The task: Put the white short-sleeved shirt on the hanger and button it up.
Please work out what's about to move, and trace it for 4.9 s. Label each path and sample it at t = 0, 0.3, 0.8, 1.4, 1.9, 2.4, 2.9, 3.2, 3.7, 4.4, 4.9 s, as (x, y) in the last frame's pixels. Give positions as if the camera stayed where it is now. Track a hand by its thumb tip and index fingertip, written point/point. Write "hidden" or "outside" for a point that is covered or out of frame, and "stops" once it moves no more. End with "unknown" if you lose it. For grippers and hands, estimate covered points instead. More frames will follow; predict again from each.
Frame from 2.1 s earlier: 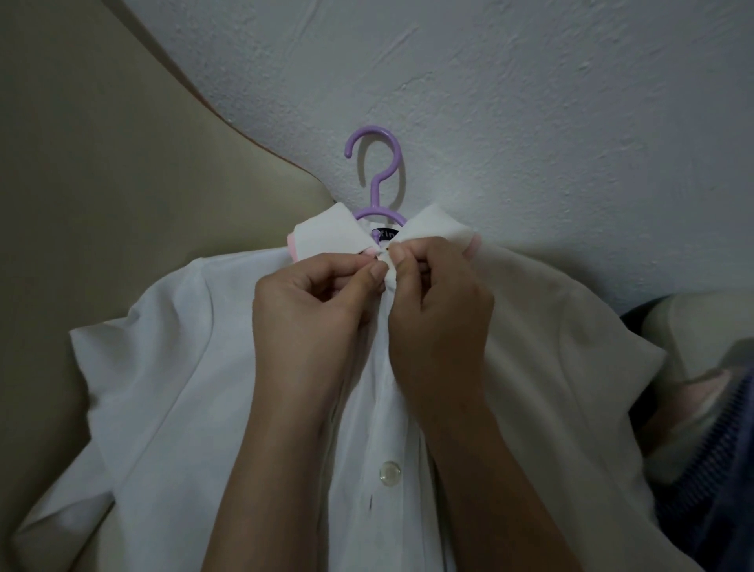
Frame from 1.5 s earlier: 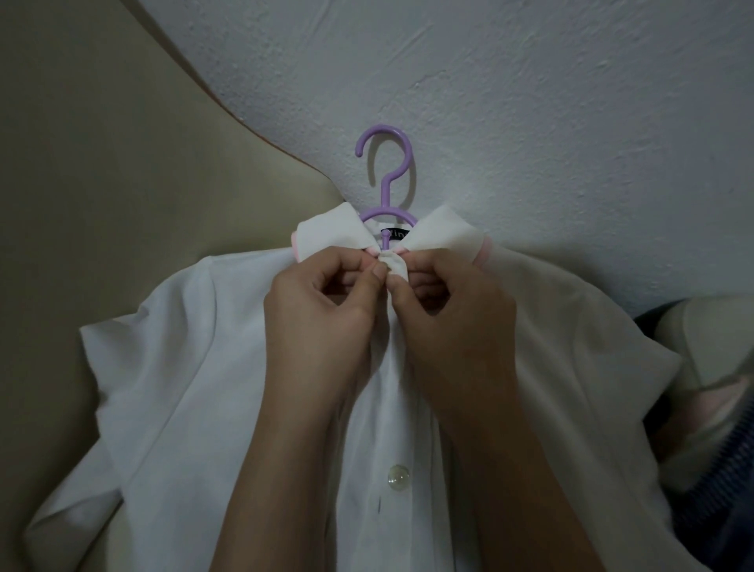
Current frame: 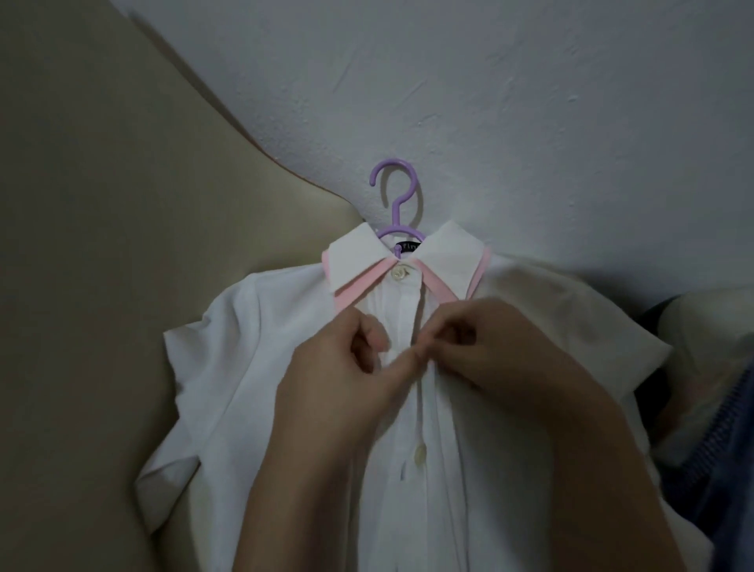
white short-sleeved shirt with pink-trimmed collar: (412, 451) (403, 453) (405, 454) (410, 466) (406, 467) (407, 475) (406, 468) (406, 464) (405, 460) (400, 467) (400, 470)
left hand: (425, 347)/(387, 356) (372, 355)/(382, 358) (385, 357)/(390, 365) (388, 388)/(387, 398) (388, 381)/(388, 380) (370, 369)/(384, 381) (404, 379)/(395, 379) (398, 372)/(391, 372) (388, 364)/(388, 362) (379, 386)/(386, 384) (402, 362)/(401, 369)
right hand: (427, 342)/(421, 351) (405, 364)/(414, 358) (390, 364)/(405, 364) (401, 373)/(418, 378) (399, 371)/(409, 381) (403, 371)/(404, 380) (405, 357)/(398, 373) (393, 355)/(401, 371) (393, 351)/(401, 362) (406, 374)/(415, 382) (418, 373)/(413, 375)

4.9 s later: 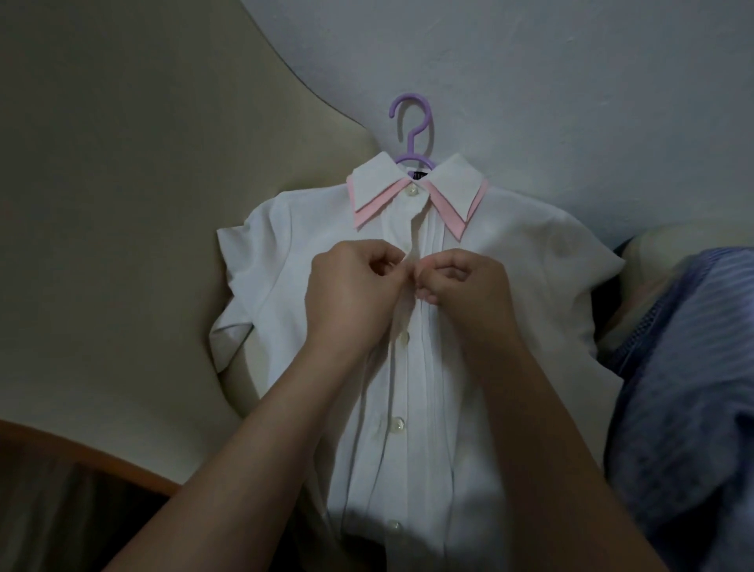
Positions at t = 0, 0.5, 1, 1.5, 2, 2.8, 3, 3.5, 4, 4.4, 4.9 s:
left hand: (412, 255)/(411, 262) (403, 256)/(401, 271) (399, 257)/(404, 261) (410, 256)/(415, 261) (420, 265)/(418, 269) (407, 268)/(415, 277) (417, 262)/(410, 282) (404, 262)/(396, 281) (417, 264)/(411, 277) (409, 262)/(401, 268) (423, 353)/(393, 354)
right hand: (423, 270)/(419, 271) (435, 261)/(430, 267) (428, 271)/(424, 273) (431, 267)/(428, 273) (434, 265)/(431, 268) (433, 268)/(422, 277) (433, 267)/(423, 272) (420, 277)/(416, 279) (432, 273)/(422, 280) (420, 259)/(429, 296) (428, 340)/(418, 340)

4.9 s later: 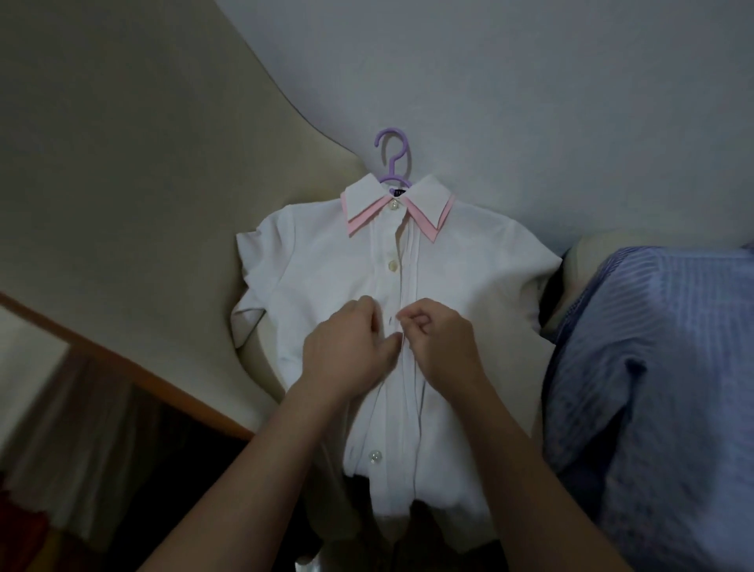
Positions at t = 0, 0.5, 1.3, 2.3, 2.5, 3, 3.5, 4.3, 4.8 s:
white short-sleeved shirt with pink-trimmed collar: (392, 323) (389, 323) (377, 320) (376, 317) (376, 317) stops
left hand: (401, 328)/(378, 329) (390, 314)/(373, 320) (359, 306)/(359, 311) (362, 304)/(366, 316) (353, 304)/(364, 321) (374, 307)/(374, 316) (381, 310)/(379, 315) (372, 304)/(380, 313) (369, 312)/(375, 315)
right hand: (406, 320)/(398, 320) (397, 326)/(390, 320) (376, 315)/(383, 320) (380, 314)/(381, 317) (381, 315)/(381, 317) (378, 298)/(393, 336) (391, 306)/(389, 327) (392, 318)/(390, 341) (394, 318)/(393, 330)

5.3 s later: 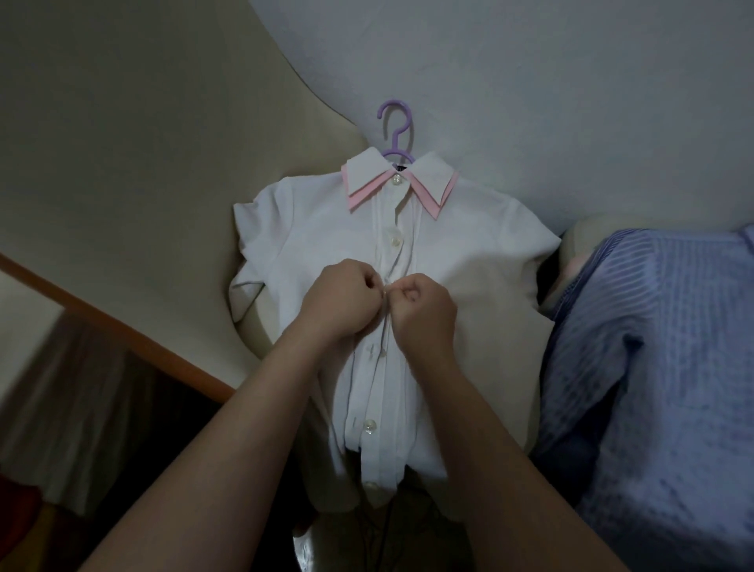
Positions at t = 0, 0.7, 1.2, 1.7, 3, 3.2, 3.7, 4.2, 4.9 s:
left hand: (370, 288)/(379, 298) (377, 375)/(370, 366) (369, 351)/(363, 361) (373, 359)/(360, 362) (372, 353)/(366, 356) (373, 345)/(364, 356) (374, 344)/(369, 351) (357, 343)/(365, 350) (370, 343)/(368, 352)
right hand: (397, 288)/(394, 298) (400, 360)/(390, 356) (372, 360)/(382, 357) (385, 362)/(377, 367) (379, 335)/(382, 362) (373, 335)/(389, 366) (381, 336)/(384, 359) (380, 346)/(385, 375) (384, 351)/(382, 362)

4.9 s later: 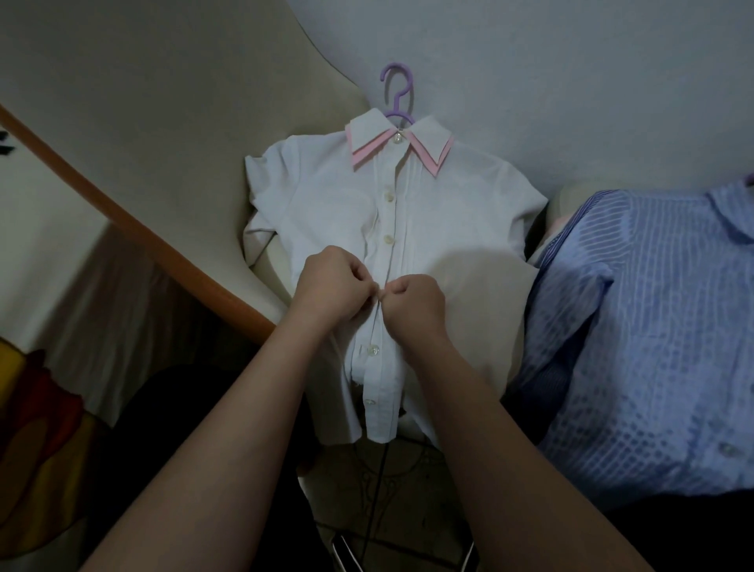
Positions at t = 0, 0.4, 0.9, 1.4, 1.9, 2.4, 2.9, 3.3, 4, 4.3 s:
left hand: (373, 285)/(372, 292) (365, 285)/(369, 294) (359, 353)/(357, 344) (363, 363)/(357, 356) (369, 354)/(357, 351) (359, 353)/(361, 354) (359, 347)/(367, 356) (376, 360)/(371, 360) (367, 357)/(368, 361) (364, 359)/(368, 364)
right hand: (386, 293)/(385, 300) (385, 293)/(383, 297) (386, 348)/(385, 348) (365, 362)/(374, 359) (376, 364)/(383, 363) (374, 358)/(379, 369) (371, 360)/(375, 366) (384, 353)/(382, 361) stops

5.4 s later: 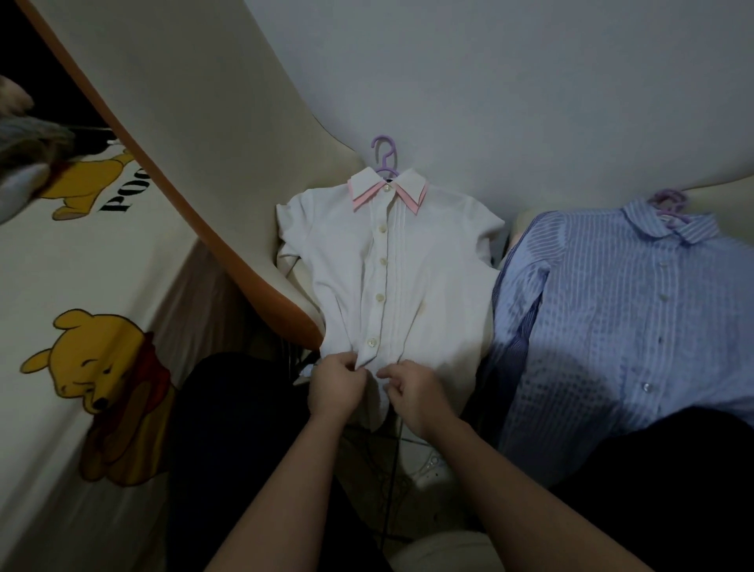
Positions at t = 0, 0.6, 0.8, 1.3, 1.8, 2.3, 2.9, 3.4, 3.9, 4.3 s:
left hand: (361, 371)/(365, 375) (365, 373)/(360, 380) (353, 377)/(350, 388) (351, 379)/(346, 380) (367, 389)/(367, 396) (372, 396)/(378, 405) (378, 394)/(380, 397) (384, 396)/(383, 401) stops
right hand: (387, 382)/(377, 373) (377, 374)/(369, 373) (376, 369)/(373, 371) (373, 386)/(374, 395) (381, 394)/(385, 399) (386, 398)/(385, 402) (382, 388)/(383, 391) (395, 386)/(395, 395) (395, 390)/(390, 395) (396, 405)/(386, 404)

